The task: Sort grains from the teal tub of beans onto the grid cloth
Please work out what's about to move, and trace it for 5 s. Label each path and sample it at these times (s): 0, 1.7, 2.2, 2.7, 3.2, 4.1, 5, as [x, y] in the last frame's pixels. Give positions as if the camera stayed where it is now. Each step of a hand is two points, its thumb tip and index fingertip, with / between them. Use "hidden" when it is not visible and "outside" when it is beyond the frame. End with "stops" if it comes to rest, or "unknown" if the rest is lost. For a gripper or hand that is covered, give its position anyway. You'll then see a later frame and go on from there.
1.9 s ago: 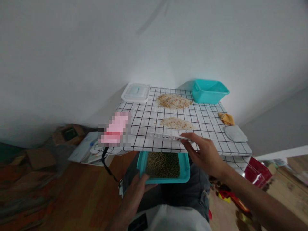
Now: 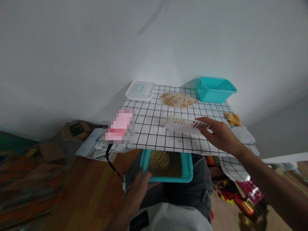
white slotted plastic divider: [187, 126] [193, 129] [190, 134] [199, 137] [187, 142] [183, 101] [191, 116]
teal tub of beans: [167, 166] hidden [180, 168] [180, 167] [178, 168] [170, 168] [171, 167]
right hand: [201, 128]/[196, 121] [209, 134]/[202, 127] [207, 136]/[198, 130] [215, 139]/[207, 134] [205, 147]/[195, 140] [193, 100]/[189, 97] [206, 117]/[200, 112]

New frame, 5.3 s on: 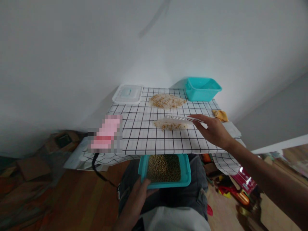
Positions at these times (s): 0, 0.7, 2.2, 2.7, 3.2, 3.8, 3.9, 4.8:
white slotted plastic divider: [180, 121] [180, 133] [171, 140] [174, 144] [180, 137] [176, 144] [175, 149] [190, 120]
left hand: [151, 179]/[153, 177] [155, 177]/[157, 175] [153, 177]/[156, 176] [154, 177]/[158, 176] stops
right hand: [195, 123]/[189, 117] [195, 137]/[187, 131] [187, 143]/[177, 138] [191, 146]/[180, 141] [195, 137]/[187, 134] [193, 146]/[184, 141] [194, 150]/[184, 146] [201, 121]/[197, 114]

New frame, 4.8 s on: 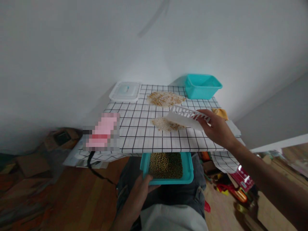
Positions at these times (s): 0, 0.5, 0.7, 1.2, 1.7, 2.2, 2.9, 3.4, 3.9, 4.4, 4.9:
white slotted plastic divider: [188, 119] [190, 121] [188, 122] [192, 127] [202, 132] [207, 139] [207, 144] [207, 141] [203, 134] [207, 142] [203, 135]
teal tub of beans: [167, 167] [167, 168] [167, 168] [171, 168] [174, 168] [178, 168] [178, 168] [176, 167] [169, 167] [173, 167] [169, 168]
left hand: [153, 175]/[155, 173] [153, 175]/[156, 172] [153, 175]/[156, 172] [157, 175]/[159, 173] [161, 175]/[163, 171] [164, 175]/[167, 173] [165, 174]/[168, 172] [163, 175]/[165, 173] [157, 175]/[159, 173] [161, 173]/[163, 172] [156, 175]/[158, 174]
right hand: [200, 119]/[196, 112] [202, 122]/[198, 116] [201, 123]/[197, 116] [206, 130]/[202, 122] [216, 136]/[212, 128] [221, 142]/[216, 134] [222, 150]/[216, 140] [224, 146]/[218, 137] [218, 137]/[214, 128] [223, 148]/[218, 138] [217, 140]/[214, 131]

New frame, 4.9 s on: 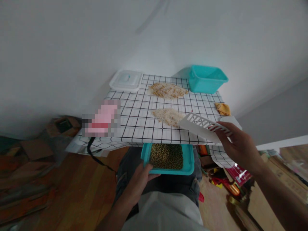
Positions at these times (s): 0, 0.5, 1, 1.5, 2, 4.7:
white slotted plastic divider: [204, 128] [199, 129] [196, 136] [205, 140] [203, 142] [188, 140]
right hand: [218, 134]/[215, 125] [214, 134]/[211, 126] [213, 141]/[208, 132] [220, 146]/[215, 135] [218, 148]/[214, 137] [210, 144]/[200, 135]

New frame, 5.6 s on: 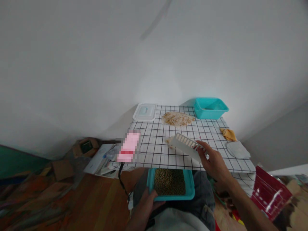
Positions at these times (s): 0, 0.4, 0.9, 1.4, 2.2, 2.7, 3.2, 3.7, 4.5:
white slotted plastic divider: [188, 147] [178, 141] [173, 144] [173, 148] [176, 152] [167, 149] [186, 131] [186, 137] [189, 138]
left hand: [158, 190]/[157, 190] [157, 190]/[156, 190] [155, 188]/[154, 187] [154, 188]/[153, 183] [156, 188]/[155, 184] [157, 188]/[156, 185] [154, 190]/[153, 187] [156, 191]/[156, 188] [161, 190]/[160, 192]
right hand: [200, 150]/[195, 142] [188, 142]/[184, 137] [185, 146]/[180, 140] [186, 151]/[180, 145] [192, 159]/[185, 152] [179, 155]/[174, 147] [198, 131]/[195, 125] [197, 135]/[191, 131] [202, 137]/[197, 132]

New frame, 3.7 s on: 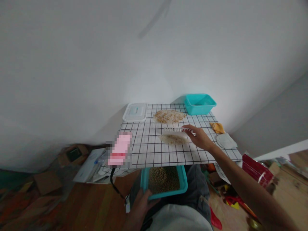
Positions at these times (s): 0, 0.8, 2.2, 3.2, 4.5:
white slotted plastic divider: [177, 135] [181, 135] [178, 144] [175, 149] [189, 149]
teal tub of beans: [164, 181] [168, 182] [169, 182] [169, 181] [174, 180]
left hand: [152, 191]/[152, 188] [156, 190]/[155, 192] [158, 191]/[157, 191] [158, 190]/[157, 190] [163, 188]/[162, 187]
right hand: [187, 132]/[182, 128] [192, 133]/[188, 129] [193, 144]/[187, 139] [189, 150]/[182, 145] [206, 153]/[199, 147]

